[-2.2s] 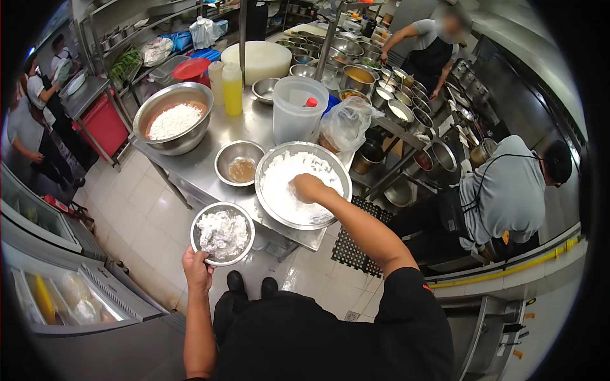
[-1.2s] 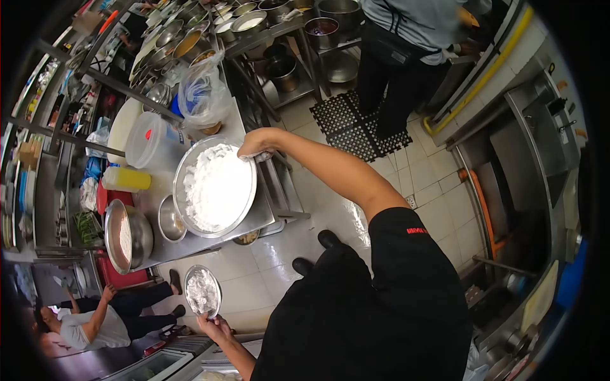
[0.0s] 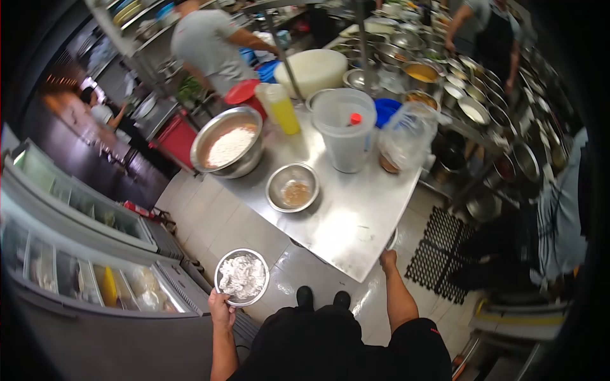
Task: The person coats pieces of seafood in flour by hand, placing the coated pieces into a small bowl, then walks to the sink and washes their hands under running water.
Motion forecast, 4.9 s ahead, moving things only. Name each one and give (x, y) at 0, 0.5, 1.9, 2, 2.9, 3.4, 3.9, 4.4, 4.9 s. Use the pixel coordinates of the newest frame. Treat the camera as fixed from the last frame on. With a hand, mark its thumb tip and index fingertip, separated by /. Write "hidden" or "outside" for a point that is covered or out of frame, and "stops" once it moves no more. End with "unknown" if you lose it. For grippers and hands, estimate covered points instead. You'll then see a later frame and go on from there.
small steel bowl of flour-coated seafood: (241, 277) (230, 268) (174, 164) (175, 160) (199, 110) (234, 78) (271, 49) (311, 32) (354, 25)
small steel bowl with brown marinade residue: (293, 188) (293, 188) (297, 183) (280, 173) (196, 94) (236, 64) (262, 45) (303, 32) (325, 29)
left hand: (226, 294)/(225, 285) (220, 285)/(221, 280) (170, 176)/(172, 173) (172, 170)/(173, 167) (196, 116)/(198, 115) (230, 83)/(233, 81) (267, 52)/(269, 51) (305, 33)/(308, 32) (347, 24)/(351, 24)
right hand: (380, 249)/(380, 253) (399, 249)/(395, 249) (326, 213)/(338, 216) (308, 210)/(320, 214) (203, 105)/(210, 101) (243, 70)/(247, 72) (265, 51)/(269, 54) (306, 38)/(308, 41) (323, 32)/(327, 34)

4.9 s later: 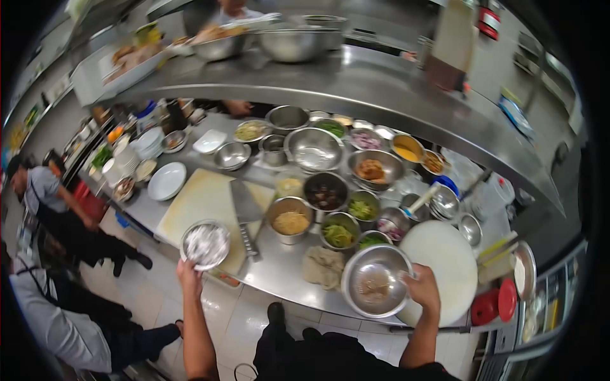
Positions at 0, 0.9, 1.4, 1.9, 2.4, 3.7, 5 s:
small steel bowl of flour-coated seafood: (205, 245) (194, 181) (196, 177) hidden hidden hidden hidden
small steel bowl with brown marinade residue: (378, 281) (318, 242) (342, 257) (385, 308) (443, 352) outside (530, 297)
empty shallow steel bowl: (232, 155) (232, 155) (232, 155) (232, 157) (292, 140) hidden hidden
left hand: (193, 262)/(192, 253) (185, 194)/(186, 194) (235, 172)/(236, 168) (242, 163)/(233, 166) (300, 155)/(289, 162) (543, 329)/(546, 313) (536, 276)/(537, 276)
right hand: (404, 277)/(401, 270) (337, 240)/(336, 234) (364, 260)/(365, 254) (405, 321)/(407, 313) (455, 363)/(456, 359) outside (534, 301)/(533, 303)

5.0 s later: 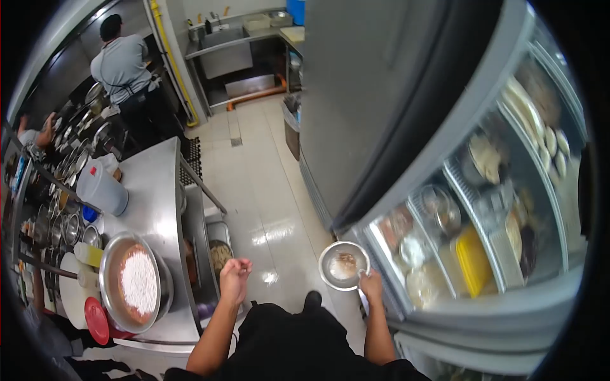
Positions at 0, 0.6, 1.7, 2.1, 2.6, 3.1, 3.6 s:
small steel bowl with brown marinade residue: (344, 266) (261, 115) (253, 48) (245, 28) (235, 33) (226, 38) (221, 50)
left hand: (242, 264)/(239, 267) (223, 150)/(226, 147) (206, 67)/(210, 69) (217, 49)/(217, 50) (213, 57)/(213, 59) (207, 47)/(206, 49) (215, 27)/(214, 30)
right hand: (361, 273)/(364, 273) (277, 116)/(281, 119) (262, 48)/(264, 50) (253, 27)/(254, 30) (243, 31)/(245, 34) (231, 37)/(233, 39) (226, 48)/(227, 50)

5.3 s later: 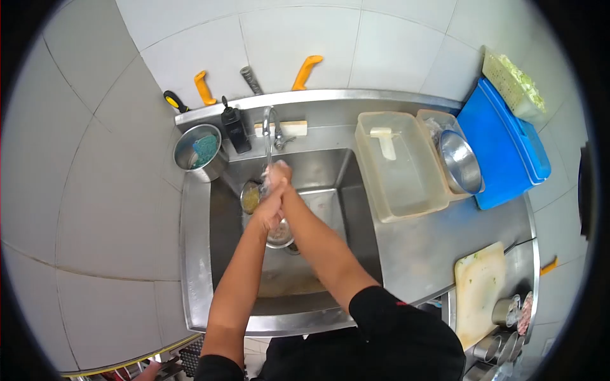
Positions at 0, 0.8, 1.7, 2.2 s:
left hand: (282, 178)/(293, 186) (260, 166)/(270, 162) (284, 205)/(270, 186) (281, 270)/(270, 252)
right hand: (265, 169)/(266, 171) (270, 167)/(266, 162) (265, 164)/(264, 159) (283, 170)/(283, 152)

